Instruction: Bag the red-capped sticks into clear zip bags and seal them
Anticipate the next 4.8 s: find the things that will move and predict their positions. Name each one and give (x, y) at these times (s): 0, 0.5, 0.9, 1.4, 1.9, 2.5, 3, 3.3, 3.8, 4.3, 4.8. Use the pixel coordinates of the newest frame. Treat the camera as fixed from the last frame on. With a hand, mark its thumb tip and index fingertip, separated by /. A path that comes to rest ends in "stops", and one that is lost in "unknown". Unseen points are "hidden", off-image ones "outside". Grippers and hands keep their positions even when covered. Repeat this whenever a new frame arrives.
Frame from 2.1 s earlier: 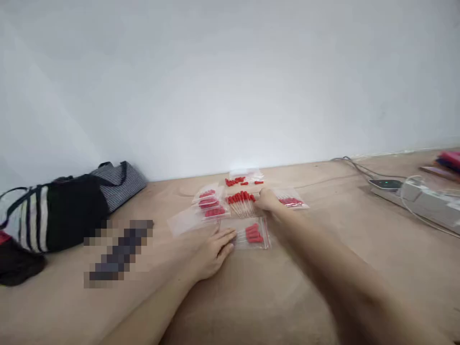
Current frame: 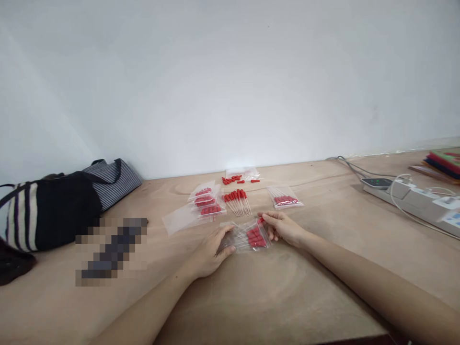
clear zip bag of red-capped sticks: (246, 237) (246, 234) (246, 234) (247, 235) (250, 237) (285, 248) (274, 232) (272, 232) (266, 231) stops
left hand: (233, 247)/(236, 228) (234, 247)/(238, 229) (234, 247)/(239, 230) (234, 248)/(240, 231) (235, 252)/(241, 234) (257, 238)/(267, 240) (270, 256)/(274, 237) (269, 259)/(271, 241) (254, 250)/(256, 247) (257, 243)/(256, 243) (254, 250)/(259, 245)
right hand: (262, 217)/(259, 217) (258, 219)/(260, 222) (255, 222)/(259, 221) (258, 222)/(260, 216) (262, 223)/(261, 222) (317, 256)/(311, 253) (296, 241)/(292, 243) (293, 242)/(289, 241) (279, 244)/(280, 247) (278, 244)/(280, 247) (283, 239)/(283, 241)

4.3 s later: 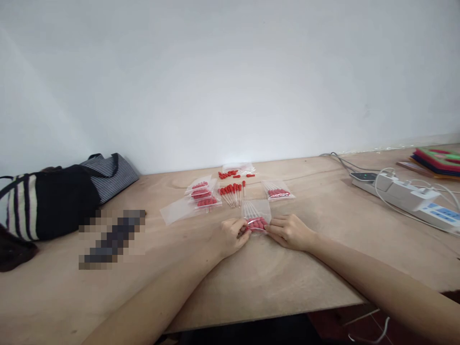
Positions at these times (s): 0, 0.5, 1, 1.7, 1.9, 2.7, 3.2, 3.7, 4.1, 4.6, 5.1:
right hand: (268, 233)/(270, 235) (273, 228)/(273, 231) (272, 227)/(273, 229) (265, 230)/(266, 232) (262, 231)/(263, 231) (259, 230)/(258, 229) (258, 230)/(252, 229) (258, 227)/(260, 229) (276, 227)/(270, 225) (270, 225)/(275, 229) (264, 225)/(268, 230)

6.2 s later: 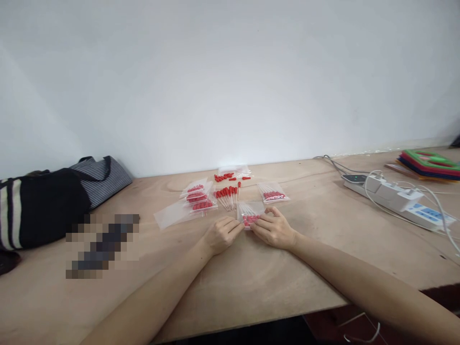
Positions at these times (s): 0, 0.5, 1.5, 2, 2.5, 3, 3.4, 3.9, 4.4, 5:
clear zip bag of red-capped sticks: (250, 216) (250, 215) (252, 216) (253, 216) (253, 217) (261, 201) (271, 192) stops
clear zip bag: (173, 214) (173, 214) (173, 214) (173, 214) (173, 214) (173, 214) (173, 214) (169, 219) (216, 239) (228, 229)
left hand: (242, 228)/(246, 228) (245, 229)/(249, 228) (244, 228)/(246, 230) (240, 228)/(243, 230) (245, 230)/(245, 233) (236, 228)/(241, 221) (208, 224)/(212, 222) (176, 241)/(168, 230) (204, 271)/(210, 245) (240, 244)/(241, 222)
right hand: (254, 227)/(255, 230) (252, 227)/(255, 232) (257, 227)/(257, 231) (268, 225)/(269, 229) (269, 228)/(269, 229) (276, 206)/(269, 206) (282, 192)/(279, 193) (270, 207)/(267, 204) (236, 214)/(232, 203) (254, 229)/(247, 227)

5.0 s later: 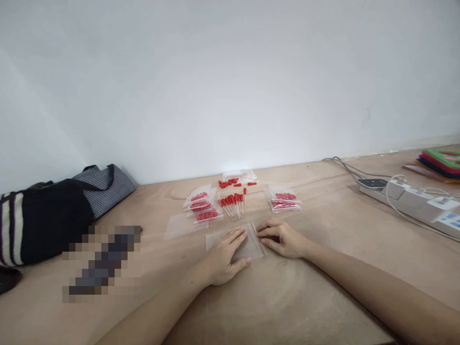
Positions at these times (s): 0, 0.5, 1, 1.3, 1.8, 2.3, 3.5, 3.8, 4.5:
red-capped stick: (244, 199) (244, 199) (244, 199) (244, 199) (246, 193) (271, 206) (235, 247) (234, 239) (234, 239)
left hand: (250, 261)/(249, 234) (248, 261)/(247, 230) (241, 253)/(241, 227) (240, 256)/(240, 231) (236, 260)/(238, 236) (238, 257)/(238, 235) (240, 257)/(240, 233) (221, 259)/(224, 237) (220, 264)/(223, 239)
right hand: (264, 243)/(256, 241) (263, 266)/(251, 246) (264, 279)/(241, 246) (254, 218)/(257, 224) (244, 193)/(246, 192) (272, 193)/(275, 188) (247, 242)/(253, 232) (256, 233)/(257, 225) (241, 198)/(243, 200)

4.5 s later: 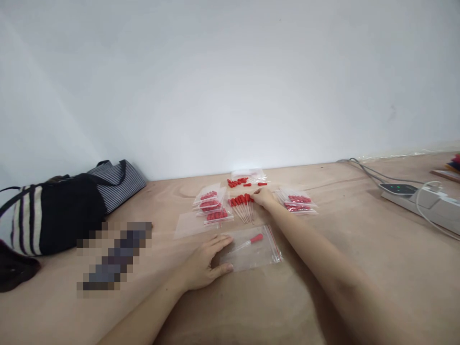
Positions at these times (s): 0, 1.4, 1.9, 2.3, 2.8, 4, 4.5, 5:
red-capped stick: (253, 205) (290, 227) (255, 244) (248, 244) (248, 244) (248, 244) hidden hidden
red-capped stick: hidden (250, 206) (250, 206) (250, 206) (249, 206) (283, 226) (256, 241) (251, 249)
right hand: (251, 197)/(253, 200) (295, 215)/(296, 215) (265, 246)/(265, 235) (262, 241)/(267, 230) (246, 196)/(247, 196) (290, 211)/(293, 216) (268, 244)/(269, 237) (266, 227)/(268, 227)

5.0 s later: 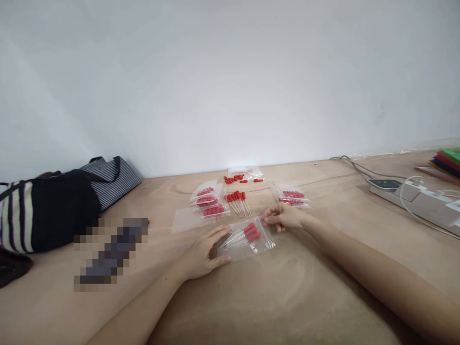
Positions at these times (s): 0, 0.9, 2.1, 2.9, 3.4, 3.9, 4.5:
red-capped stick: (246, 202) (261, 202) (262, 241) (249, 245) stops
red-capped stick: hidden hidden (243, 202) (243, 202) (243, 202) (244, 202) (287, 219)
right hand: (261, 221)/(263, 221) (264, 188)/(265, 186) (271, 242)/(273, 239) (263, 247)/(270, 243) (244, 200)/(248, 201) (241, 199)/(242, 197) (283, 212)/(289, 202)

